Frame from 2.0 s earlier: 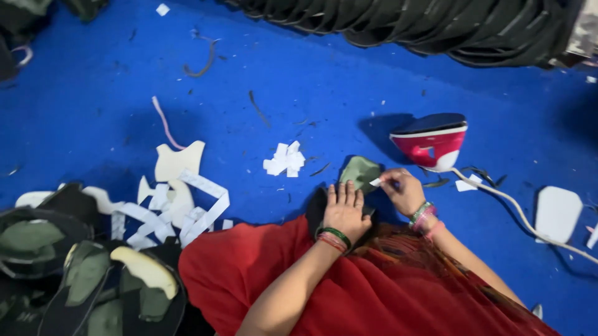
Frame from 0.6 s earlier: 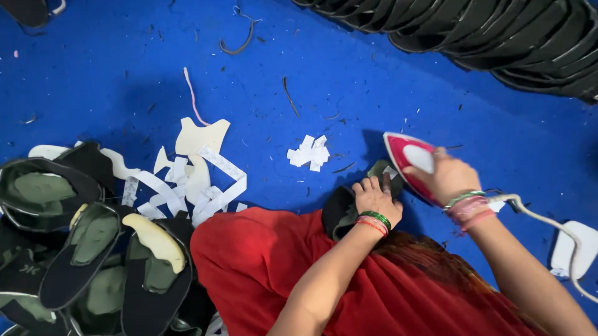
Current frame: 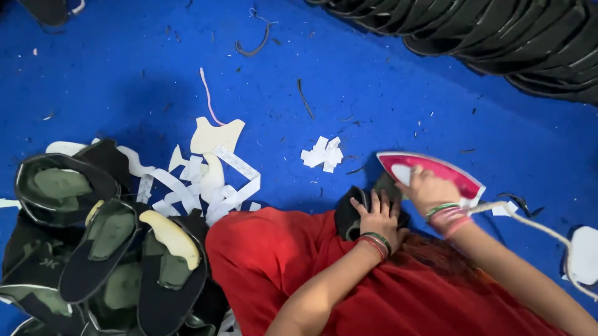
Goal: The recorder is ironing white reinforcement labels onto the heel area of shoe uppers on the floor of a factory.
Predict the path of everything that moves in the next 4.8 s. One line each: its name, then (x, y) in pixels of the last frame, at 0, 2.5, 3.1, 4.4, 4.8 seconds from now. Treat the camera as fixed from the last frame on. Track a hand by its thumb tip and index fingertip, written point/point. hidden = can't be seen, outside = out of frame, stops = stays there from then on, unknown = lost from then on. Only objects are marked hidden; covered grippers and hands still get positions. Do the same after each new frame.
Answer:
pink and white electric iron: (432, 177) (488, 154) (517, 169) stops
black shoe upper with green lining: (372, 205) hidden outside stops
black shoe upper with green lining: (64, 188) (87, 183) (238, 125) (401, 203) (398, 212)
left hand: (406, 232)/(395, 197) (155, 179)/(144, 187) (301, 175)/(293, 173) (348, 151)/(347, 145) (361, 154)/(359, 154)
right hand: (397, 186)/(421, 168) (498, 180)/(503, 180) (430, 185)/(409, 172) (391, 218)/(388, 202) (395, 216)/(397, 203)

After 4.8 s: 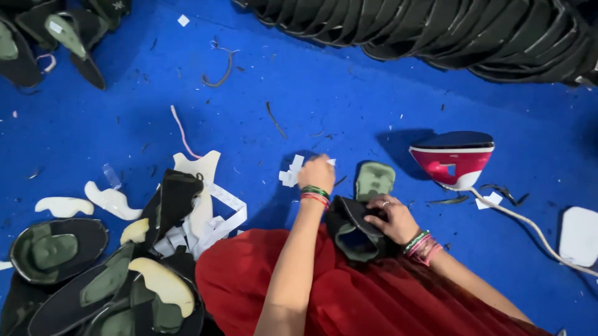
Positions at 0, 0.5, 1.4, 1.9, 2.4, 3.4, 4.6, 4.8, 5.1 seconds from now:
pink and white electric iron: (452, 160) (452, 160) (452, 160) (452, 160) (415, 169) (398, 162) (395, 147) (399, 133) (439, 134)
black shoe upper with green lining: (366, 215) (367, 216) (368, 216) (369, 212) (372, 214) (365, 208) (369, 200) (370, 200) (366, 209)
small white label: (331, 162) (379, 177) (375, 172) (379, 168) (382, 172) hidden hidden (383, 159) (379, 166)
left hand: (327, 164)/(326, 164) (376, 170)/(378, 169) (367, 200)/(373, 173) (366, 193)/(374, 169) (372, 198)/(379, 170) (400, 232)/(387, 200) (397, 221)/(384, 200) (387, 205)/(382, 179) (388, 200)/(373, 161)
right hand: (367, 218)/(368, 205) (365, 222)/(385, 183) (371, 223)/(382, 171) (417, 199)/(428, 189) (410, 177)/(435, 161) (383, 180)/(399, 158) (372, 150)/(396, 134) (375, 145)/(401, 126) (445, 135)/(462, 139)

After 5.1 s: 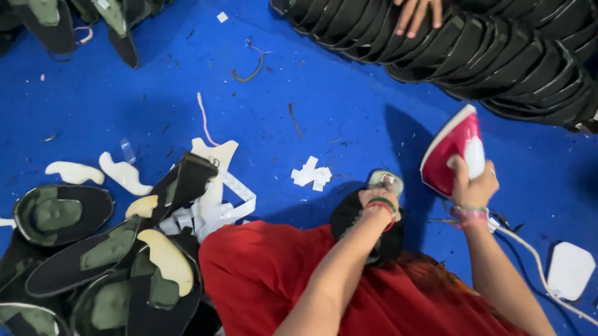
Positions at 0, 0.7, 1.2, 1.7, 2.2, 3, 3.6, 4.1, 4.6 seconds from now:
pink and white electric iron: (454, 154) (468, 184) (470, 168) stops
black shoe upper with green lining: (186, 183) (186, 183) (216, 131) (398, 185) (386, 224) (366, 223) (368, 222) (370, 220) (374, 221)
small white label: hidden hidden hidden hidden hidden (493, 228) (404, 203) (396, 188) (399, 187)
left hand: (393, 214)/(383, 175) (224, 105)/(186, 88) (249, 143)/(236, 131) (381, 180)/(370, 148) (389, 202)/(380, 188) (381, 221)/(381, 204) (383, 223)/(383, 205) (392, 225)/(393, 197) (398, 225)/(392, 191)
right hand: (458, 158)/(473, 164) (466, 198)/(476, 197) (403, 210)/(424, 184) (428, 187)/(409, 174) (406, 232)/(407, 223) (502, 232)/(500, 228) (406, 199)/(401, 196) (399, 188)/(397, 173) (415, 200)/(415, 191)

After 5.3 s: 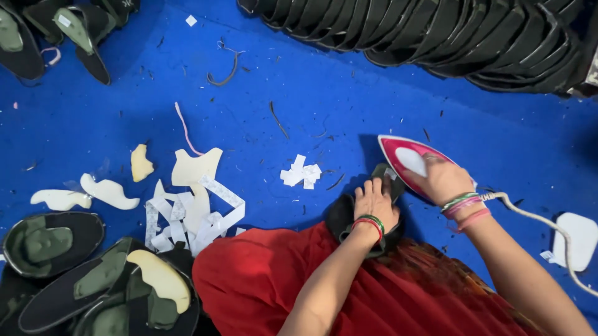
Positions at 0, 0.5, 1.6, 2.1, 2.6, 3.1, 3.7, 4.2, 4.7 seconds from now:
pink and white electric iron: (420, 166) (428, 155) (412, 158) (420, 144) (447, 155) (474, 167) stops
black shoe upper with green lining: (366, 210) (371, 203) (371, 204) (384, 202) hidden hidden hidden hidden hidden
black shoe upper with green lining: (161, 303) (161, 303) (161, 303) (161, 303) (161, 303) (161, 223) (380, 157) (405, 187) (367, 199)
long curved yellow foam piece: (163, 277) (163, 277) (163, 277) (163, 277) (163, 277) (127, 218) (148, 188) (155, 200) (155, 200)
left hand: (394, 209)/(383, 176) (412, 231)/(393, 198) (409, 231)/(395, 195) (398, 197)/(398, 183) (182, 203)/(138, 202) (163, 201)/(104, 200) (173, 180)/(112, 185) (408, 197)/(386, 183) (309, 166)/(313, 156)
right hand: (404, 172)/(430, 160) (395, 159)/(419, 139) (392, 162)/(412, 145) (423, 138)/(447, 126) unknown

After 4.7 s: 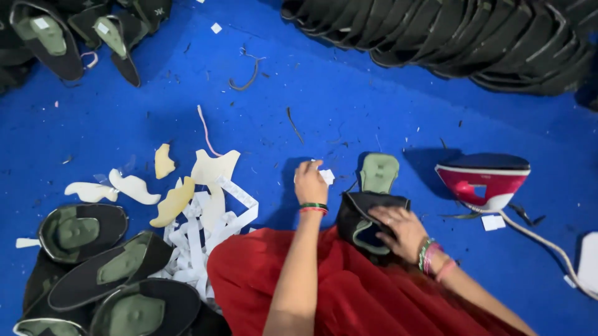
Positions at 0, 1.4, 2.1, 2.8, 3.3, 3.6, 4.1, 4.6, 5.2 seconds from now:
pink and white electric iron: (482, 181) (482, 181) (482, 181) (426, 181) (419, 181) (413, 174) (436, 189) (416, 178) (463, 179)
black shoe upper with green lining: (376, 207) (376, 223) (374, 220) (377, 215) (379, 209) (380, 213) (382, 211) (381, 213) (381, 206)
left hand: (319, 173)/(323, 163) (383, 186)/(389, 168) (378, 204)/(384, 177) (378, 191)/(387, 172) (411, 232)/(392, 205) (407, 239)/(393, 203) (409, 240)/(395, 203) (407, 240)/(395, 202) (404, 238)/(393, 202)
right hand: (378, 236)/(369, 211) (378, 229)/(396, 178) (385, 223)/(401, 180) (425, 187)/(448, 170) (401, 177)/(430, 169) (393, 172)/(424, 165) (424, 195)/(441, 175) (398, 178)/(420, 162) (438, 201)/(456, 179)

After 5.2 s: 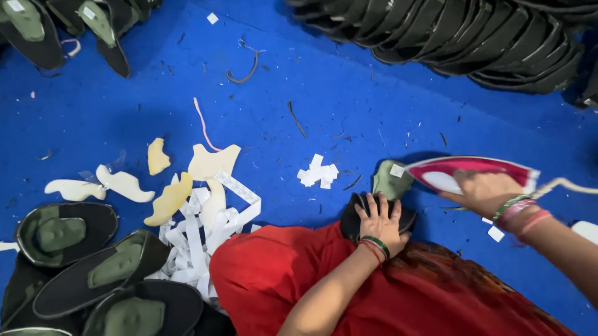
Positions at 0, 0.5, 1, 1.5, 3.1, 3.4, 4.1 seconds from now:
pink and white electric iron: (470, 178) (448, 181) (466, 187) (403, 159) hidden (475, 180) (475, 180)
black shoe upper with green lining: (101, 273) (101, 273) (101, 273) (101, 273) (85, 308) (206, 218) (429, 233)
left hand: (408, 237)/(396, 201) (409, 237)/(395, 200) (407, 235)/(394, 198) (402, 235)/(390, 198) (150, 276)/(149, 273) (246, 200)/(227, 187) (413, 209)/(390, 221)
right hand: (443, 200)/(459, 178) (422, 198)/(438, 174) (433, 200)/(454, 186) (385, 160)/(409, 149) unknown

